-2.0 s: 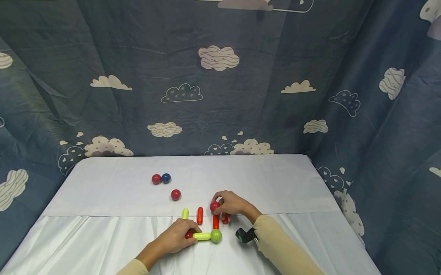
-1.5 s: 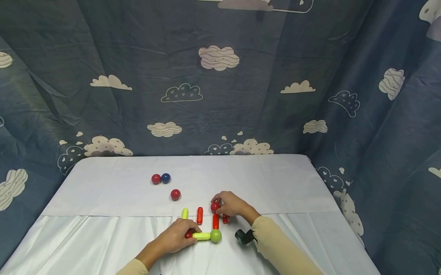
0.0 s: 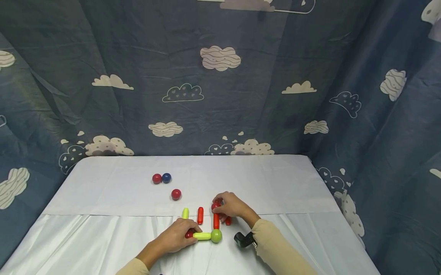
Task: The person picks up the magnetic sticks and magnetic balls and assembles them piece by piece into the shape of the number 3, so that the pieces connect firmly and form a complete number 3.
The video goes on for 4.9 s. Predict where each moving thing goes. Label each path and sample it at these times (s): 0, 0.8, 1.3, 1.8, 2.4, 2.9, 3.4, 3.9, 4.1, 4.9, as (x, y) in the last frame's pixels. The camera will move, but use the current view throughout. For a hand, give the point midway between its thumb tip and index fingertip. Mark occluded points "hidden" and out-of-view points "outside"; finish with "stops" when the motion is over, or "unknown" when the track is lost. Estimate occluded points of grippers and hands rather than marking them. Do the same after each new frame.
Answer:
red magnetic stick: (228, 220) (228, 220) (228, 220) (228, 217) (229, 214) (226, 199) (217, 193) stops
right hand: (219, 206) (219, 206) (227, 203) (230, 210) (233, 209) (230, 194) (222, 189) (221, 191) (221, 191) (221, 183)

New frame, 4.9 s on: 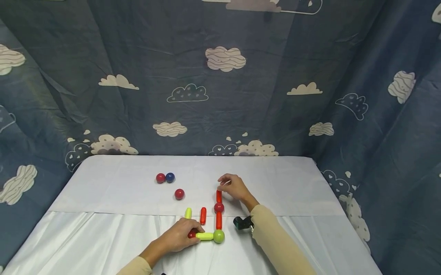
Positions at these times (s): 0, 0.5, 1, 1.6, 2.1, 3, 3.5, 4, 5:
red magnetic ball: (179, 194) (179, 194) (179, 194) (180, 195) (186, 186) (216, 179) (220, 182) stops
right hand: (224, 184) (206, 182) (192, 190) (186, 195) (192, 187) (218, 178) (222, 180) stops

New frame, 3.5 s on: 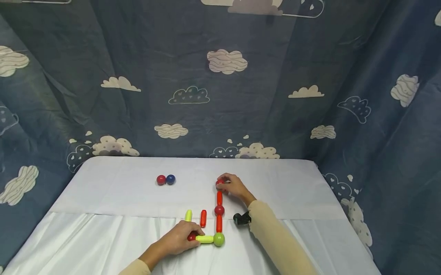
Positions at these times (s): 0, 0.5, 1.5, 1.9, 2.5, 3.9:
right hand: (223, 182) (223, 184) (223, 185) (224, 186) (230, 193) (227, 195)

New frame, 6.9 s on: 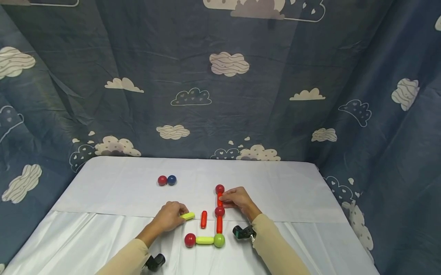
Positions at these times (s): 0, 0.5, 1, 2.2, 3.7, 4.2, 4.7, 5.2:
yellow-green magnetic stick: (187, 216) (190, 198) (197, 186) (209, 189) stops
left hand: (193, 217) (196, 200) (204, 188) (215, 189) (183, 175) (182, 178) (181, 180) (185, 177)

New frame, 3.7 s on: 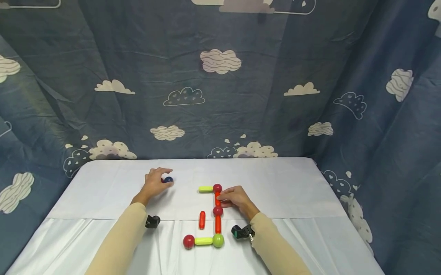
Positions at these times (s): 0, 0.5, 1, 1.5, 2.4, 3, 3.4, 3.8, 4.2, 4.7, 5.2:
blue magnetic ball: (168, 180) (168, 181) (168, 180) (172, 179) (184, 186) (187, 188) (190, 189) (192, 189) stops
left hand: (179, 176) (179, 179) (178, 181) (182, 178) (194, 185) (197, 189) (200, 189) (201, 189) (204, 189) (203, 189) (197, 189)

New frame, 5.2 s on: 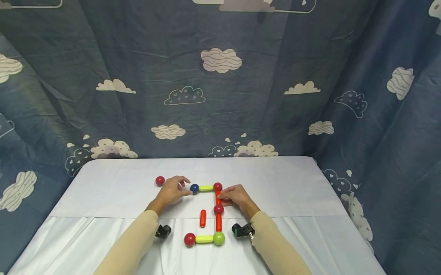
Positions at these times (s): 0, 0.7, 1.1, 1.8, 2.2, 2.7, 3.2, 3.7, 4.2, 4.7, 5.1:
red magnetic stick: (203, 218) (203, 218) (203, 218) (200, 220) (198, 217) (198, 212) (201, 209) (206, 210) stops
left hand: (198, 188) (206, 213) (208, 217) (206, 218) (204, 216) (204, 213) (207, 210) (211, 210) (210, 210) (199, 201) (187, 187)

